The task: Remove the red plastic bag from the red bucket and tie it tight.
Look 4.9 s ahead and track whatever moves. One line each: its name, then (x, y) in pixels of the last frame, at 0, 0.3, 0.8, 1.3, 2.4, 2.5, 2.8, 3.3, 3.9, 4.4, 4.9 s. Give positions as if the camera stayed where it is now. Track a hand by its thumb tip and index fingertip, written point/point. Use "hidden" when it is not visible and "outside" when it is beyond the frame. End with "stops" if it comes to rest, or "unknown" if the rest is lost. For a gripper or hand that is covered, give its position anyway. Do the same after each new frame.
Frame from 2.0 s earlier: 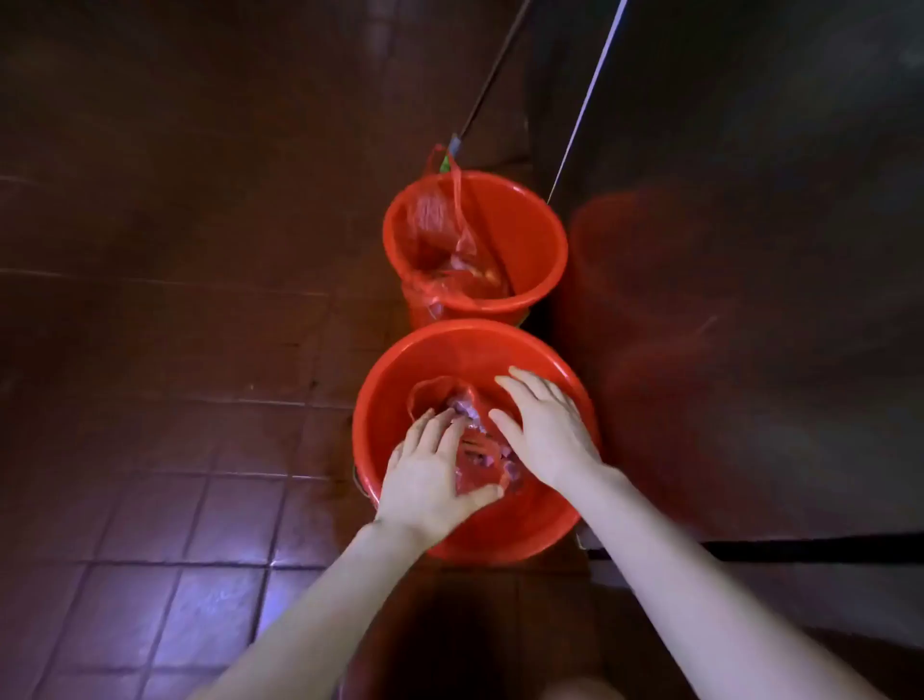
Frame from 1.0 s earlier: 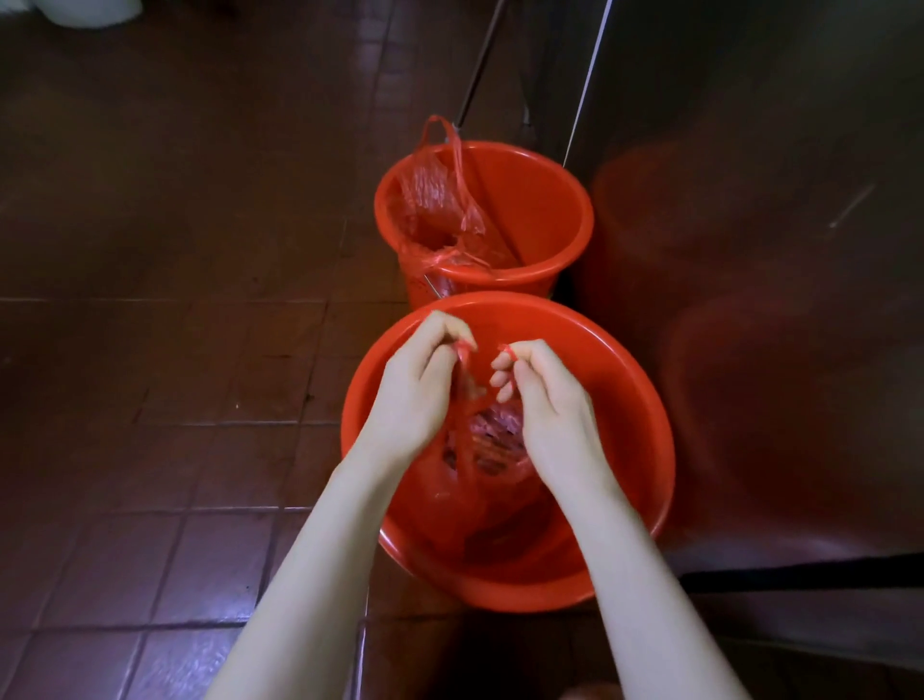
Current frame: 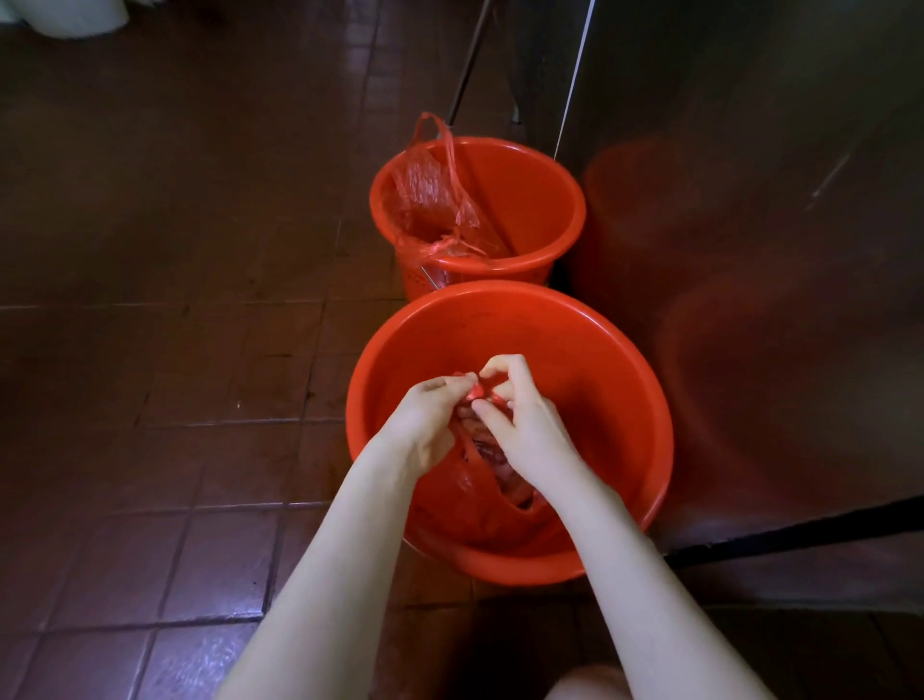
red plastic bucket: (508, 432) (508, 432) (508, 432) (508, 432) (508, 432) (508, 432) (507, 429) (301, 415) (182, 313) (166, 301) (174, 317)
red plastic bucket: (478, 214) (478, 214) (478, 214) (478, 214) (478, 214) (478, 214) (478, 214) (478, 214) (477, 230) (473, 303) (455, 348)
red plastic bag with pink contents: (484, 473) (481, 479) (478, 478) (475, 466) (494, 458) (490, 463) (242, 335) stops
left hand: (478, 380)/(486, 391) (471, 385)/(485, 390) (476, 418)/(463, 418) (485, 381)/(470, 400) (355, 408)/(335, 419) (387, 420)/(382, 406) (477, 596)/(491, 542) (305, 583)/(315, 538) (271, 377)/(256, 358) (307, 365)/(292, 322) (448, 462)/(454, 425)
right hand: (476, 402)/(477, 381) (474, 395)/(478, 397) (495, 420)/(484, 434) (497, 398)/(489, 392) (598, 408)/(618, 418) (584, 435)/(587, 429) (618, 466)/(650, 412) (443, 408)/(448, 352) (459, 282)/(467, 256) (510, 375)/(478, 363) (547, 409)/(541, 357)

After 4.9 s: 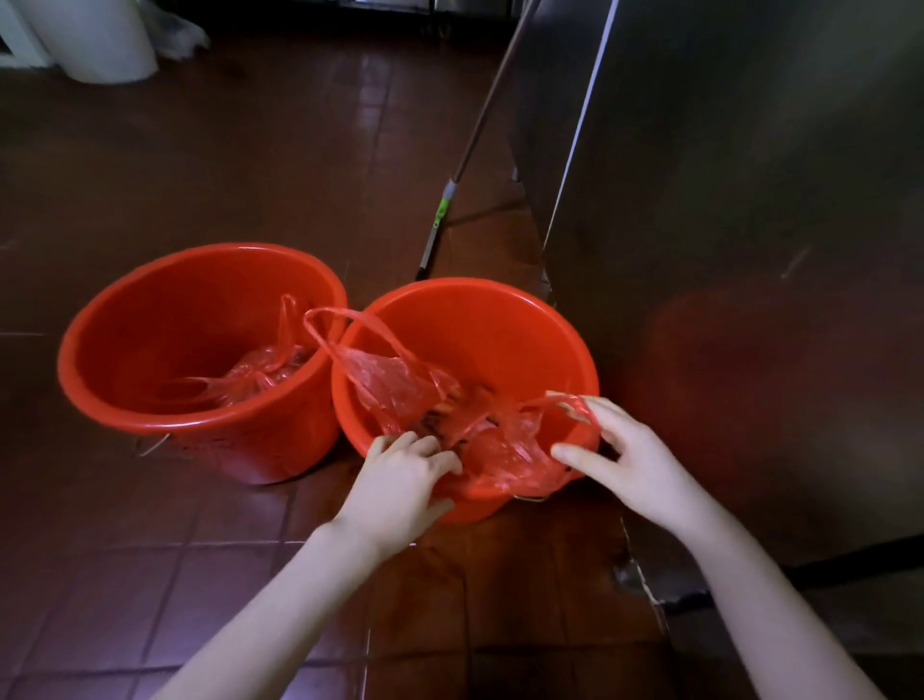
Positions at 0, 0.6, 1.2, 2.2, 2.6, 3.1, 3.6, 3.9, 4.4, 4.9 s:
red plastic bucket: (465, 393) (453, 445) stops
red plastic bag with dark scraps: (459, 419) (429, 475) (460, 496) (466, 494) (449, 489) (442, 488) (452, 493) (449, 484) (437, 475) (434, 471)
left hand: (455, 502)/(462, 466) (317, 428)/(279, 411) (462, 384)/(471, 402) (471, 405)/(482, 422) (426, 391)/(434, 406) (397, 393)/(418, 393) (446, 450)/(424, 446) (430, 414)/(410, 423) (426, 384)/(415, 410) (312, 371)/(297, 385)
right hand: (552, 454)/(546, 405) (497, 331)/(461, 362) (437, 411)/(457, 370) (481, 358)/(436, 366) (443, 395)/(438, 389) (427, 424)/(423, 391) (450, 405)/(452, 411) (448, 417)/(440, 444) (455, 383)/(437, 383) (502, 345)/(476, 362)

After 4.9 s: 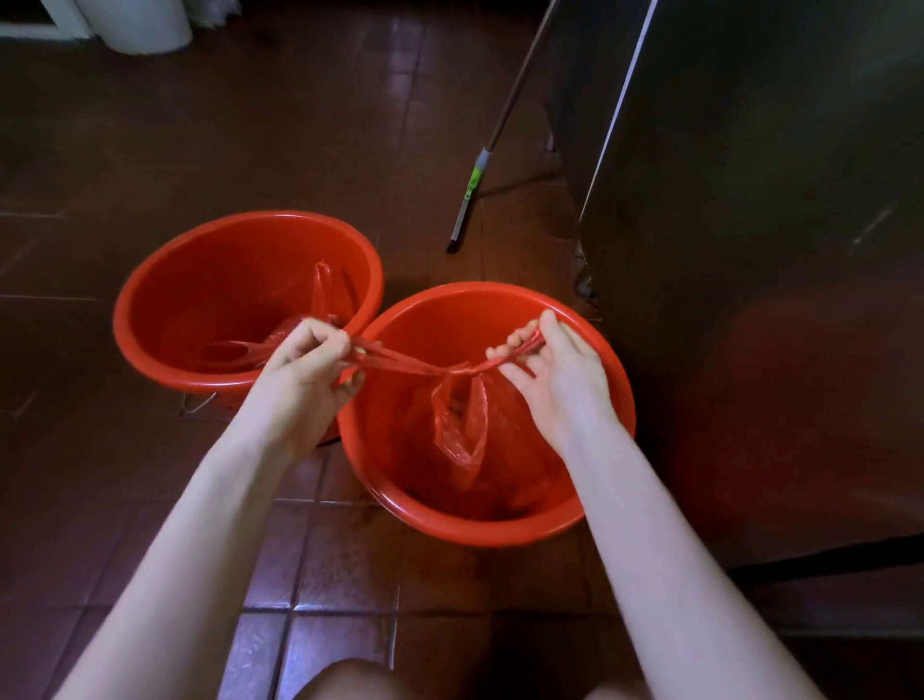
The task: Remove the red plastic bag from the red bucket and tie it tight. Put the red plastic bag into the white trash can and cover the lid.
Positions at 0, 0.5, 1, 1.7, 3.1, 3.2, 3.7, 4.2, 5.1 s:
red plastic bucket: (485, 413) (485, 413) (485, 413) (523, 382) (531, 364) (531, 364) (531, 364) (531, 364) hidden
red plastic bag with pink contents: (289, 335) (289, 335) (289, 335) (289, 335) (305, 461) (301, 459) (87, 338) hidden hidden
red plastic bag with dark scraps: (469, 437) (490, 434) (477, 438) (524, 428) (502, 432) (505, 429) (522, 237) hidden hidden
left hand: (353, 333)/(339, 346) (394, 379)/(370, 387) (302, 389)/(284, 398) (462, 484)/(465, 455) (280, 456)/(292, 410) (266, 442)/(286, 412) (7, 268)/(47, 264) unknown
right hand: (542, 313)/(515, 330) (545, 295)/(557, 342) (574, 337)/(595, 374) (517, 423)/(502, 382) (528, 428)/(518, 411) (530, 420)/(520, 406) (572, 219)/(563, 205) unknown

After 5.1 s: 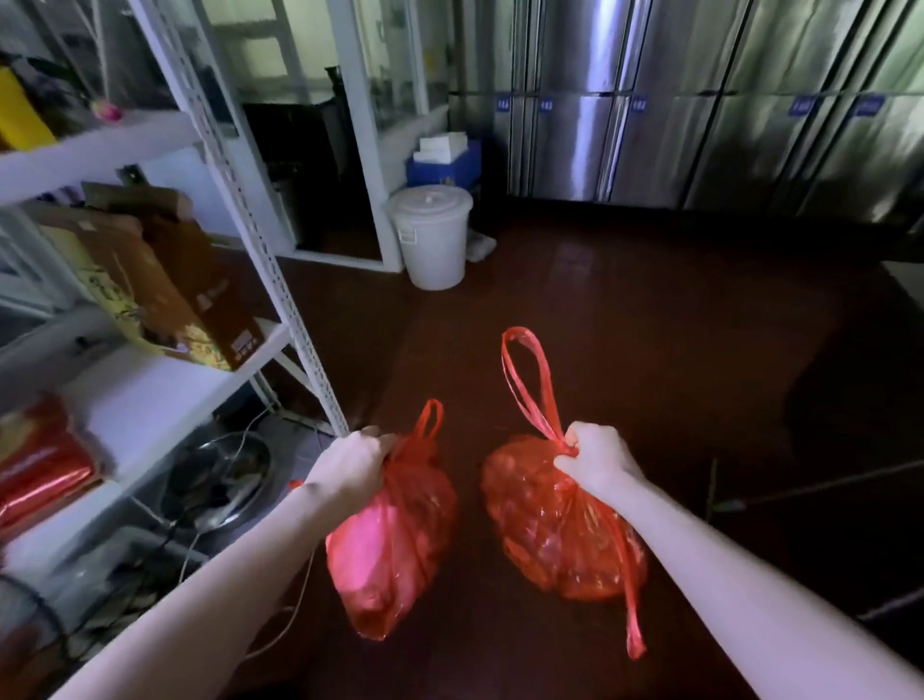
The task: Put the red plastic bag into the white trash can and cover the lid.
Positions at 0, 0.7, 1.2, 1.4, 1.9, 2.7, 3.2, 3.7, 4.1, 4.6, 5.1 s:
red plastic bag with pink contents: (391, 531) (419, 287) (444, 226) (452, 203) (469, 189) (493, 234) (492, 261) (485, 264) stops
red plastic bag with dark scraps: (560, 517) (537, 297) (529, 231) (527, 208) (525, 188) (520, 233) (514, 258) stops
left hand: (391, 457)/(410, 443) (418, 240)/(429, 243) (445, 188)/(448, 192) (452, 170)/(455, 174) (465, 165)/(472, 163) (491, 210)/(492, 213) (490, 239)/(493, 239) (482, 190)/(482, 191) (432, 193)/(427, 190) (417, 208)/(411, 205) (414, 208)/(407, 207)
right hand: (556, 454)/(564, 452) (535, 249)/(537, 250) (529, 193)/(534, 192) (527, 175)/(532, 174) (526, 161)/(529, 161) (522, 213)/(524, 214) (517, 240)/(517, 241) (492, 198)/(490, 198) (448, 184)/(445, 183) (427, 201)/(423, 201) (425, 199)/(422, 200)

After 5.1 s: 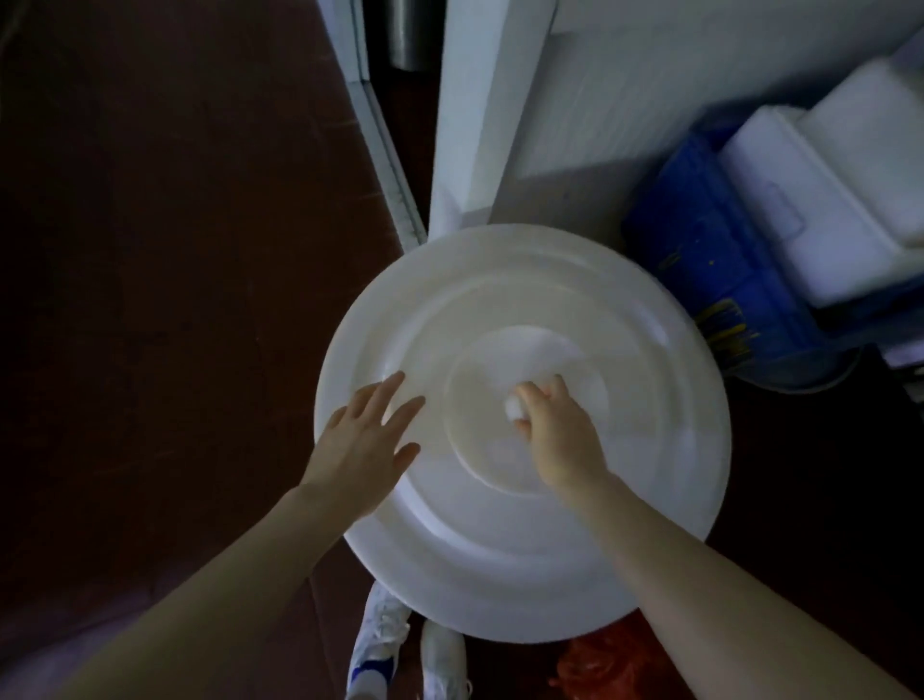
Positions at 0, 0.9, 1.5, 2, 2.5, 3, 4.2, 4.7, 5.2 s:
red plastic bag with pink contents: (569, 575) (569, 575) (569, 575) (569, 575) (569, 575) (569, 575) (610, 606) outside outside
red plastic bag with dark scraps: (614, 664) (614, 664) (614, 664) (614, 664) (614, 664) (614, 664) (652, 669) outside outside
round white trash can lid: (521, 426) (202, 577) (268, 538) (265, 524) stops
left hand: (418, 443)/(420, 392) outside (195, 638)/(180, 609) (182, 640)/(180, 594) outside/(379, 675) outside (624, 593)/(634, 581) outside outside
right hand: (523, 420)/(520, 401) (108, 616)/(112, 607) (225, 559)/(221, 554) (237, 594)/(233, 564) outside/(461, 690) outside (685, 691)/(692, 672) outside outside

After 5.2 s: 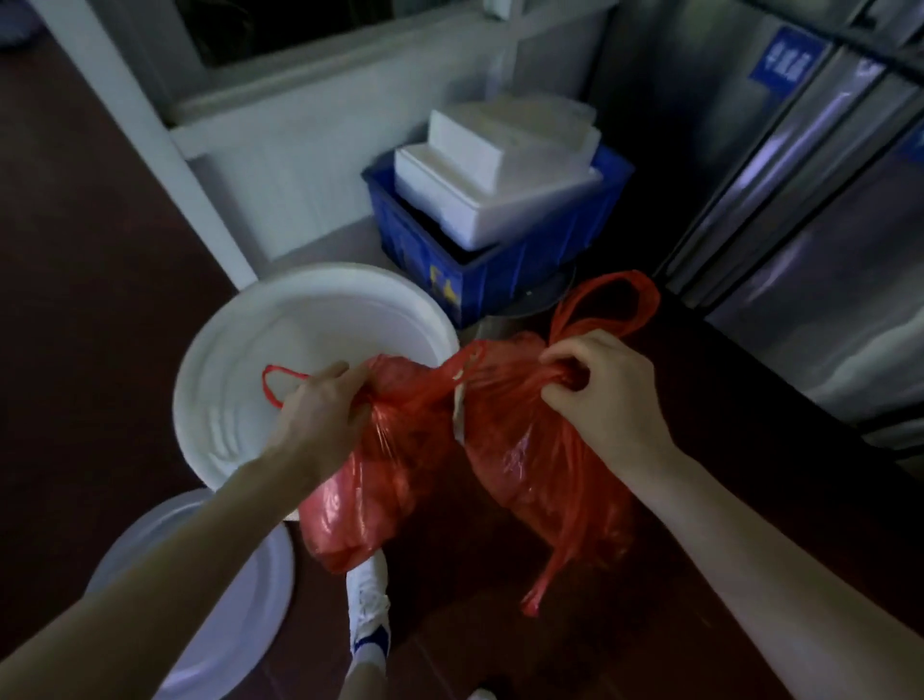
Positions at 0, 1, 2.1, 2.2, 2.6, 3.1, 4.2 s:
red plastic bag with pink contents: (375, 459) (295, 404) (249, 425) (249, 425) hidden hidden hidden
red plastic bag with dark scraps: (541, 445) (385, 404) (366, 411) (366, 411) (366, 411) hidden hidden
round white trash can lid: (195, 599) (195, 599) (195, 599) (195, 599) (195, 599) (195, 599) (105, 623)
left hand: (358, 409)/(371, 387) (276, 380)/(280, 371) (69, 585)/(61, 569) (34, 636)/(25, 618) outside (64, 676)/(21, 670) outside
right hand: (551, 388)/(544, 362) (353, 355)/(351, 348) (161, 466)/(154, 465) (128, 505)/(121, 504) (75, 592)/(68, 588) (104, 619)/(74, 605) (91, 614)/(85, 623)

